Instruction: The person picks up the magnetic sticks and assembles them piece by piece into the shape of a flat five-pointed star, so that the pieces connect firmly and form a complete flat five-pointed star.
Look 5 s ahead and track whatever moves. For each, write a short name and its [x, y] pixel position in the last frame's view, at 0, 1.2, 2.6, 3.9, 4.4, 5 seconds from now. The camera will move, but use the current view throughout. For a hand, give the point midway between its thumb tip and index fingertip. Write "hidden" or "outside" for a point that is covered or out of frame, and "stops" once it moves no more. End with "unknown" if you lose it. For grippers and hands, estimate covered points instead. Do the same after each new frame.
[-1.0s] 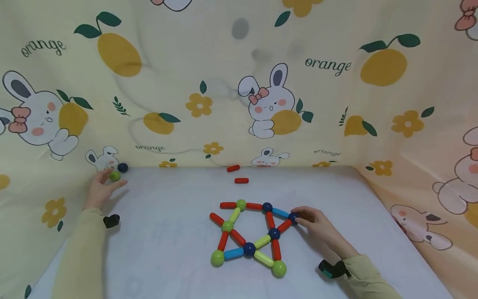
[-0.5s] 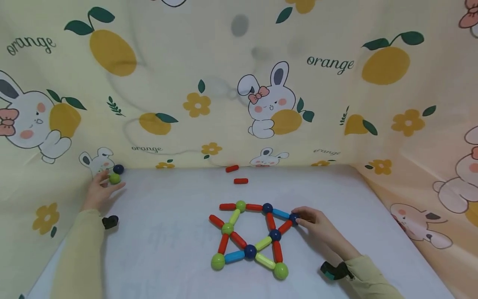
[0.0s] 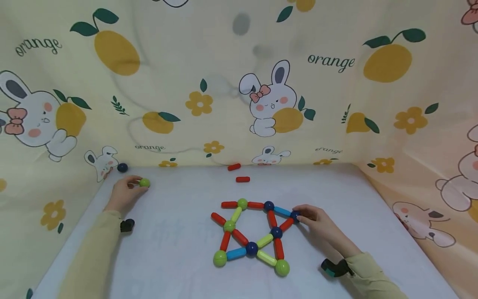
magnetic stick and ball star assembly: [254, 233] [254, 233] [254, 233] [254, 233] [254, 235] [239, 233]
green magnetic ball: [145, 183] [208, 207] [213, 210] [218, 211] [221, 214] [228, 198]
left hand: [148, 183] [213, 205] [215, 206] [219, 204] [235, 242] [201, 223]
right hand: [299, 212] [299, 213] [264, 193] [231, 204] [243, 201] [245, 201]

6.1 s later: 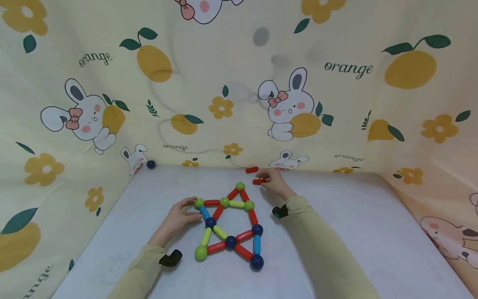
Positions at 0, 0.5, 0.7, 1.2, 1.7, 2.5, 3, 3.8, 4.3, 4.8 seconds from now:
red magnetic stick: [259, 181] [262, 185] [265, 193] [261, 208] [251, 202] stops
red magnetic stick: [252, 169] [252, 169] [252, 169] [252, 169] [252, 169] [251, 169] [251, 174] [251, 179] [258, 189] [259, 215]
left hand: [204, 206] [203, 201] [203, 200] [204, 199] [203, 199] [195, 197] stops
right hand: [263, 181] [267, 186] [268, 194] [264, 208] [270, 184] [257, 172] [256, 175] [257, 181] [263, 188] [262, 215]

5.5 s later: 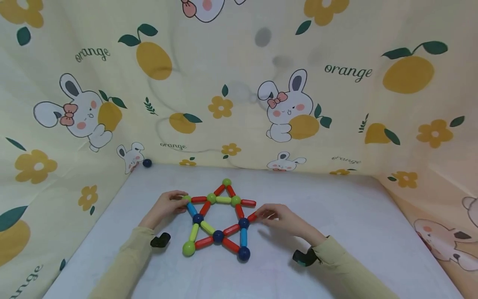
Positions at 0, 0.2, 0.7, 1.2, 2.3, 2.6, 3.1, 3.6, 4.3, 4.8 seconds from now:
magnetic stick and ball star assembly: [220, 216] [220, 216] [221, 216] [238, 213] [255, 223] [261, 222] stops
green magnetic ball: [226, 183] [226, 183] [227, 182] [212, 186] [214, 233] [222, 243] [227, 248] stops
red magnetic stick: [249, 203] [249, 203] [249, 203] [243, 187] [231, 203] [231, 208] stops
red magnetic stick: [253, 217] [255, 216] [255, 215] [257, 191] [243, 194] [240, 196] stops
dark blue magnetic ball: [147, 163] [147, 163] [147, 163] [147, 163] [147, 163] [147, 163] [147, 163] [147, 163] [148, 162] [157, 167]
left hand: [193, 197] [193, 197] [194, 193] [205, 223] [260, 257] [262, 252] [175, 176] [149, 165] [151, 163] [162, 169]
right hand: [262, 218] [259, 233] [250, 252] [284, 215] [299, 231] [303, 222] [304, 217] stops

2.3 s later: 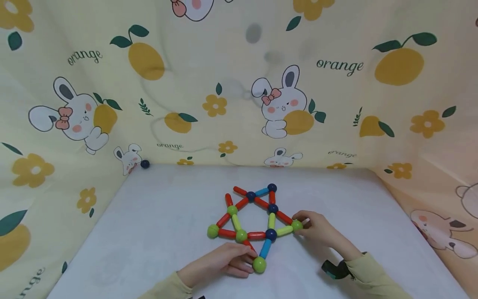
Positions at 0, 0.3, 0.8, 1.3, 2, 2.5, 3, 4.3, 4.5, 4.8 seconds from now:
green magnetic ball: [213, 231] [221, 240] [227, 246] stops
dark blue magnetic ball: [145, 164] [145, 164] [145, 164] [145, 164] [146, 162] [154, 168] [176, 171] [226, 196] stops
left hand: [258, 252] [260, 248] [173, 176] [147, 166] [149, 164] [160, 169] [184, 172] [230, 194] stops
right hand: [296, 226] [301, 217] [302, 212] [302, 212] [302, 213] [302, 213] [302, 212] [303, 215] [304, 214] [286, 197]

